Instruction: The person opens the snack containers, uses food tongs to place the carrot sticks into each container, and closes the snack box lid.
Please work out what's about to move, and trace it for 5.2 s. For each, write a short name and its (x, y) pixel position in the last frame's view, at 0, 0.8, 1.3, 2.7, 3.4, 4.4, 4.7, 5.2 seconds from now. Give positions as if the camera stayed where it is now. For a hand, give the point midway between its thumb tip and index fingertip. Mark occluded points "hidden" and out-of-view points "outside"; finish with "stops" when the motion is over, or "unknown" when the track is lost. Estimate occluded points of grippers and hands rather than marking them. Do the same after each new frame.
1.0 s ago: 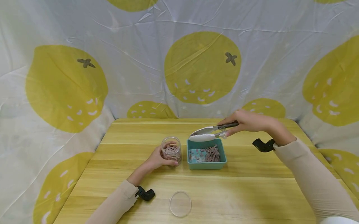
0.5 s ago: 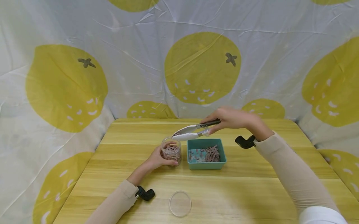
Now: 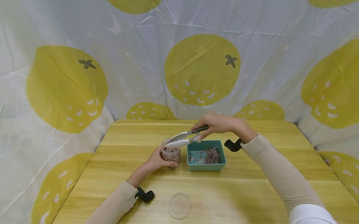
white-tipped metal tongs: (191, 136) (189, 136) (191, 135) (230, 138) (250, 150) (258, 161) stops
right hand: (191, 136) (189, 137) (192, 136) (227, 138) (248, 148) (257, 160) (257, 160) (255, 164)

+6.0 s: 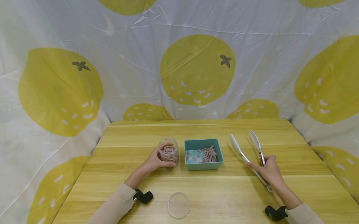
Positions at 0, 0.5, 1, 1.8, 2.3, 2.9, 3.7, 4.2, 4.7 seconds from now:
right hand: (253, 162) (254, 162) (251, 153) (215, 163) (188, 184) (175, 201) (173, 208) (174, 209) (176, 202)

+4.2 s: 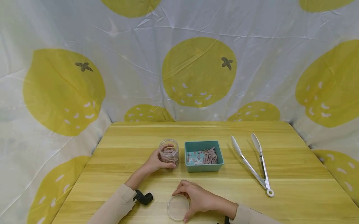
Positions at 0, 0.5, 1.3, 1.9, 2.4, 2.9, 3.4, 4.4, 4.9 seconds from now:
round clear plastic lid: (178, 208) (180, 202) (178, 166) (170, 149) stops
right hand: (173, 210) (176, 203) (173, 167) (167, 148) (165, 146) stops

